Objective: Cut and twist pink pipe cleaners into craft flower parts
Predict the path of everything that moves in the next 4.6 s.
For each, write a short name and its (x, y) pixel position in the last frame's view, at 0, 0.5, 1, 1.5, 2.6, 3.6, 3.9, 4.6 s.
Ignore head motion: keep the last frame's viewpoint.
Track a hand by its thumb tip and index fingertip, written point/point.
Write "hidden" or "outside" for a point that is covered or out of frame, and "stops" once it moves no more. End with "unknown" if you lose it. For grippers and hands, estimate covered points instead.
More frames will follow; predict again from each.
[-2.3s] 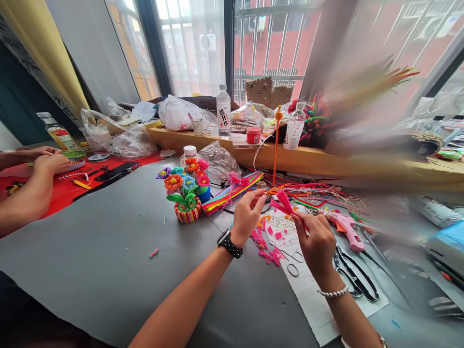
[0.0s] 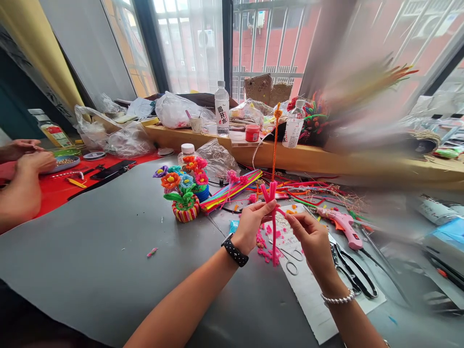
bunch of pink pipe cleaners: (273, 210) (271, 211) (280, 215) (287, 216) (283, 221) (295, 216) (298, 215) (290, 221)
left hand: (277, 202)/(279, 207) (274, 200)/(278, 206) (287, 212)/(287, 220) (289, 214)/(281, 221) (284, 211)/(284, 210) (277, 214)/(277, 219) (280, 219)/(280, 221) (282, 217)/(283, 211)
right hand: (288, 218)/(287, 222) (281, 220)/(282, 228) (286, 220)/(281, 218) (284, 221)/(281, 219) (281, 221)/(276, 221) (295, 213)/(295, 218) (298, 213)/(297, 217) (289, 219)/(290, 228)

